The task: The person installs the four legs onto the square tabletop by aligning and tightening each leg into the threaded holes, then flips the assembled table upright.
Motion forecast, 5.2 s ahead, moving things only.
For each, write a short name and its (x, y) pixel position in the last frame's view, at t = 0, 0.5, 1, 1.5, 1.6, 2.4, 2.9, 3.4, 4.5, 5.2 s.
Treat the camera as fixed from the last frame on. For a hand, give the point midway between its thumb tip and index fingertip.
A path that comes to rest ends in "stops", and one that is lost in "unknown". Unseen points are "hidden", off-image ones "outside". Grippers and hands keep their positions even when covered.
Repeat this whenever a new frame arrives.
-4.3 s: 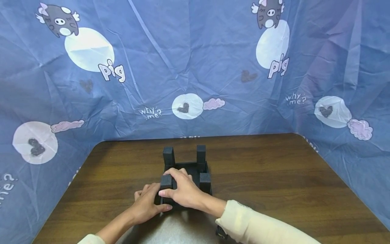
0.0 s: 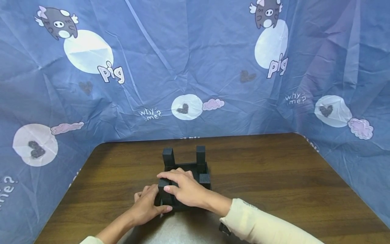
left hand: (170, 192) (171, 192) (170, 193) (169, 192) (169, 192) (170, 193) (160, 187) (159, 180) (158, 185) (160, 184)
right hand: (160, 178) (163, 181) (159, 177) (159, 180) (159, 180) (160, 174) (180, 158) (204, 164) (210, 180) (212, 177)

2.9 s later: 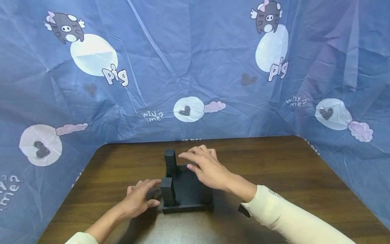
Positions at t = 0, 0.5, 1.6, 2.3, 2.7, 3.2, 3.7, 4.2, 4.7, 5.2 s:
black square table leg: (168, 191) (168, 191) (168, 191) (172, 191) (172, 187) (171, 182) (173, 159) (176, 144) hidden hidden
black square tabletop with legs: (188, 187) (188, 187) (188, 187) (191, 187) (192, 185) (193, 186) (197, 181) (198, 175) (199, 172) (201, 170)
left hand: (161, 188) (161, 181) (159, 186) (161, 185) (163, 183) (163, 186) (169, 179) (170, 173) (171, 168) (171, 169)
right hand: (182, 159) (206, 165) (212, 182) (214, 178) (217, 177) (219, 178) (225, 169) stops

